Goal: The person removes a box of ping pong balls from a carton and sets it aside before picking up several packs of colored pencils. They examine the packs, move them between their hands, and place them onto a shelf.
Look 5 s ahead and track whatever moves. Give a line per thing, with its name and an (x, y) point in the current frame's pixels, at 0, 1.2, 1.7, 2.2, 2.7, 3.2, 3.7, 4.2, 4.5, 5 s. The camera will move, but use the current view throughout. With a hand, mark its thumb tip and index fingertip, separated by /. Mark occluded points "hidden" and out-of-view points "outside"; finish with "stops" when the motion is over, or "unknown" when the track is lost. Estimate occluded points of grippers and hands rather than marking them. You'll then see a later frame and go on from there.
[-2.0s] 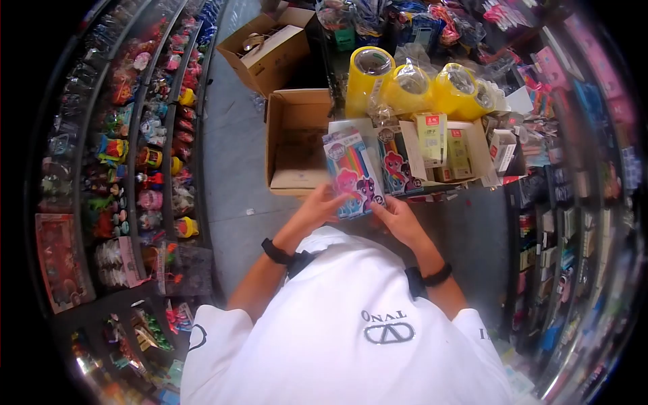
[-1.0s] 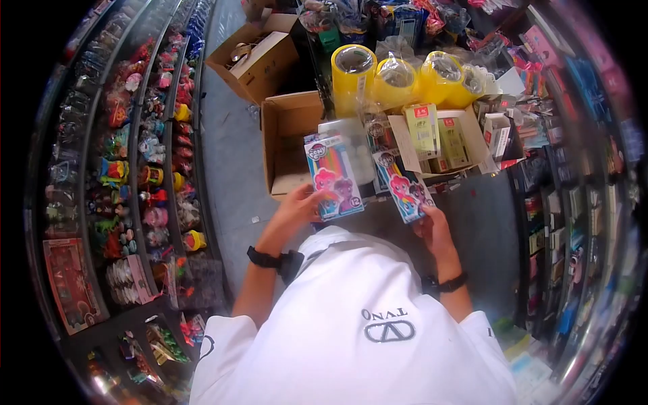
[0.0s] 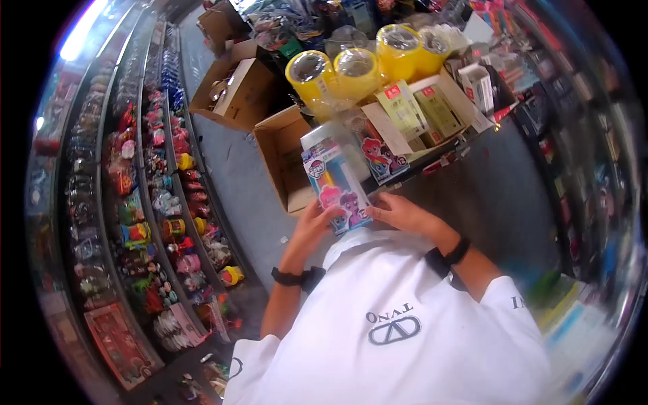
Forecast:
stack of My Little Pony colored pencil packs: (336, 188) (377, 177) (400, 182) (402, 196) (411, 193) (396, 230) (377, 234) (430, 265) (461, 285) (474, 293)
left hand: (336, 207)/(337, 196) (371, 190)/(367, 172) (394, 189)/(387, 177) (431, 220)/(390, 180) (392, 228)/(388, 199) (378, 245)/(382, 225) (373, 240)/(368, 211) (430, 251)/(426, 246) (459, 267)/(458, 255) (460, 263)/(469, 257)
right hand: (364, 210)/(368, 211) (402, 236)/(404, 199) (424, 242)/(428, 205) (426, 236)/(428, 212) (430, 250)/(428, 237) (401, 267)/(404, 269) (382, 268)/(400, 266) (446, 310)/(450, 276) (470, 317)/(477, 281) (486, 319)/(491, 305)

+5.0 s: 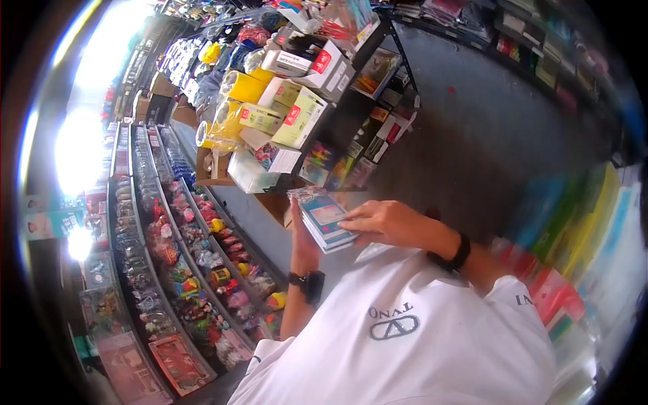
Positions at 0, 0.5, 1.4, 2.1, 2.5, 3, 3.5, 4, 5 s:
stack of My Little Pony colored pencil packs: (324, 219) (351, 209) (346, 188) (342, 176) (357, 151) (359, 150) (358, 166) (353, 162) (346, 143)
left hand: (293, 197)/(320, 190) (336, 190)/(353, 199) (340, 201)/(346, 196) (345, 187)/(344, 186) (359, 165)/(360, 161) (366, 166)/(362, 162) (354, 215)/(352, 211) (348, 180)/(355, 176) (335, 180)/(317, 181)
right hand: (362, 245)/(345, 225) (366, 236)/(374, 215) (358, 193)/(364, 195) (359, 174)/(362, 174) (370, 146)/(373, 145) (371, 152)/(371, 148) (366, 164)/(368, 161) (364, 164)/(364, 159) (357, 147)/(357, 140)

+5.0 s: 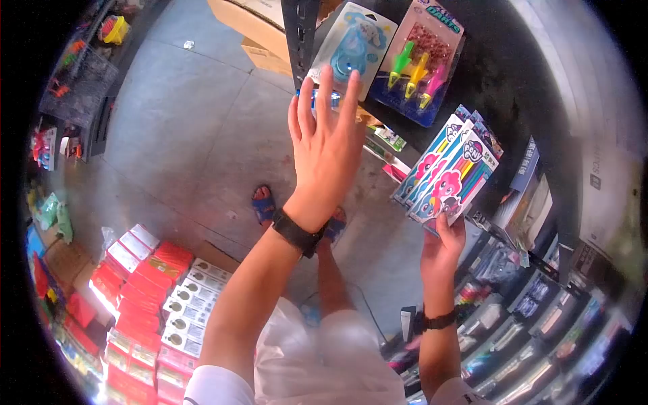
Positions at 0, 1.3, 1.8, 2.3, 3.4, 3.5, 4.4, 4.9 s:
stack of My Little Pony colored pencil packs: (451, 170) (446, 174) (448, 174) (452, 194) (445, 204) (442, 206) (408, 216) (429, 218)
blue correction tape blister pack: (351, 51) (350, 25) (364, 23) (369, 37) stops
left hand: (356, 126)/(360, 78) (395, 95)/(405, 58) (394, 89)/(392, 53) (406, 224)/(383, 192) (408, 242)/(402, 231) (404, 241)/(399, 229) (368, 245)/(364, 226) (394, 259)/(385, 245)
right hand: (444, 213)/(450, 197) (450, 213)/(454, 199) (453, 212)/(457, 199) (446, 243)/(449, 222) (447, 244)/(436, 226) (445, 247)/(433, 229) (400, 253)/(395, 238) (430, 266)/(427, 254)

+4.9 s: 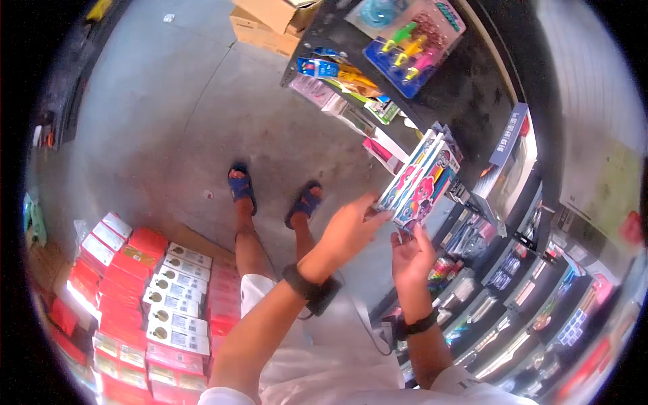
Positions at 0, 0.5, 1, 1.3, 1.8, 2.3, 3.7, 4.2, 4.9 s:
stack of My Little Pony colored pencil packs: (420, 179) (449, 148) (462, 115) (459, 118) (455, 111) (451, 112) (449, 108) (447, 105) (450, 103)
blue correction tape blister pack: (379, 12) (379, 12) (379, 12) (379, 12) (379, 12) (379, 12) (374, 18) (377, 22) (376, 27)
blister pack of three neon pens: (415, 49) (415, 49) (415, 49) (415, 49) (419, 50) (435, 55) (422, 66) (431, 67) (444, 72)
left hand: (390, 217)/(379, 206) (420, 186)/(413, 178) (426, 133)/(418, 129) (414, 116)/(403, 113) (422, 119)/(435, 78) (430, 100)/(446, 65) (392, 62)/(401, 29) (395, 71)/(399, 34) (408, 86)/(430, 50)
right hand: (421, 226)/(416, 216) (453, 199)/(452, 187) (484, 160)/(482, 154) (473, 167)/(472, 159) (467, 157)/(465, 150) (440, 145)/(477, 137) (428, 117)/(470, 113) (421, 116)/(466, 109) (429, 113)/(469, 106)

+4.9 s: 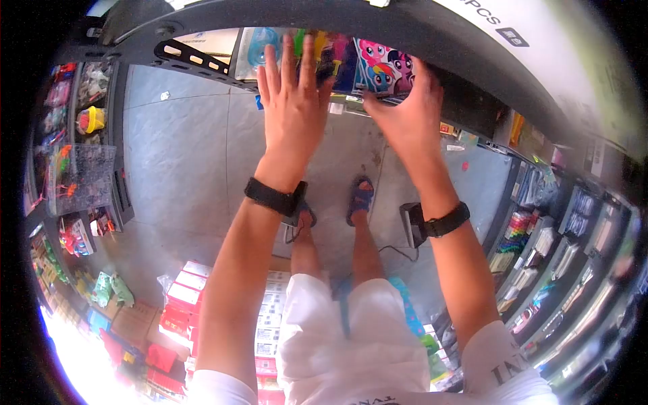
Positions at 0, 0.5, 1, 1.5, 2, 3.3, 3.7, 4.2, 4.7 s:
stack of My Little Pony colored pencil packs: (386, 69) (394, 76) (392, 75) (389, 75) (388, 75) outside hidden hidden hidden
blister pack of three neon pens: (324, 57) (318, 56) (320, 56) (330, 56) (314, 58) (87, 67) hidden hidden hidden
left hand: (329, 80)/(315, 37) (366, 102)/(382, 77) (364, 100)/(356, 63) (371, 99)/(366, 62) (375, 98)/(360, 63) (271, 262)/(268, 255) (158, 220)/(161, 197) unknown
right hand: (369, 93)/(413, 57) (432, 92)/(457, 89) (393, 97)/(427, 71) (399, 90)/(419, 69) (402, 92)/(416, 74) (200, 285)/(83, 257) unknown

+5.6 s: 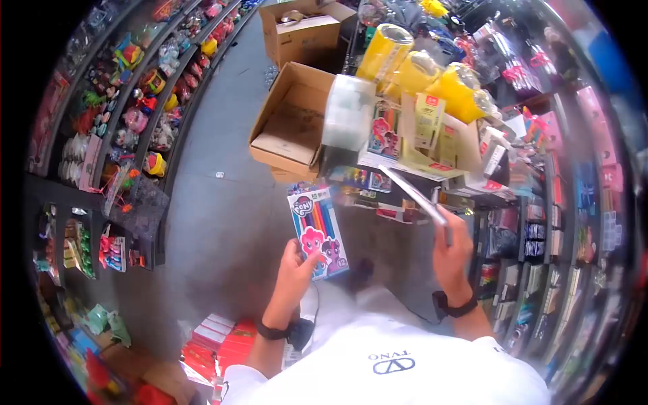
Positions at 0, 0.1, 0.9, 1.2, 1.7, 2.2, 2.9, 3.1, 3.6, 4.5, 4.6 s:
My Little Pony colored pencil pack: (318, 231) (327, 232) (423, 254) (458, 251) (458, 277) (452, 300) (462, 300) (461, 300) (457, 295) (474, 283) (478, 284)
My Little Pony colored pencil pack: (412, 194) (435, 203) (477, 239) (509, 244) (519, 253) (516, 259) (509, 268) (510, 271) (514, 268) (506, 270) (489, 272)
left hand: (319, 250)/(314, 242) (329, 254)/(323, 245) (416, 277)/(419, 261) (461, 269)/(463, 257) (479, 269)/(485, 257) (454, 302)/(487, 266) (468, 305)/(495, 267) (464, 307)/(494, 269) (457, 300)/(488, 262) (486, 278)/(501, 254) (498, 277)/(504, 254)
right hand: (437, 221)/(441, 210) (466, 231)/(467, 226) (496, 270)/(484, 251) (511, 283)/(504, 257) (520, 289)/(516, 268) (520, 295)/(515, 272) (515, 305)/(513, 280) (519, 306)/(514, 278) (525, 307)/(516, 274) (519, 296)/(501, 273) (503, 298)/(490, 271)

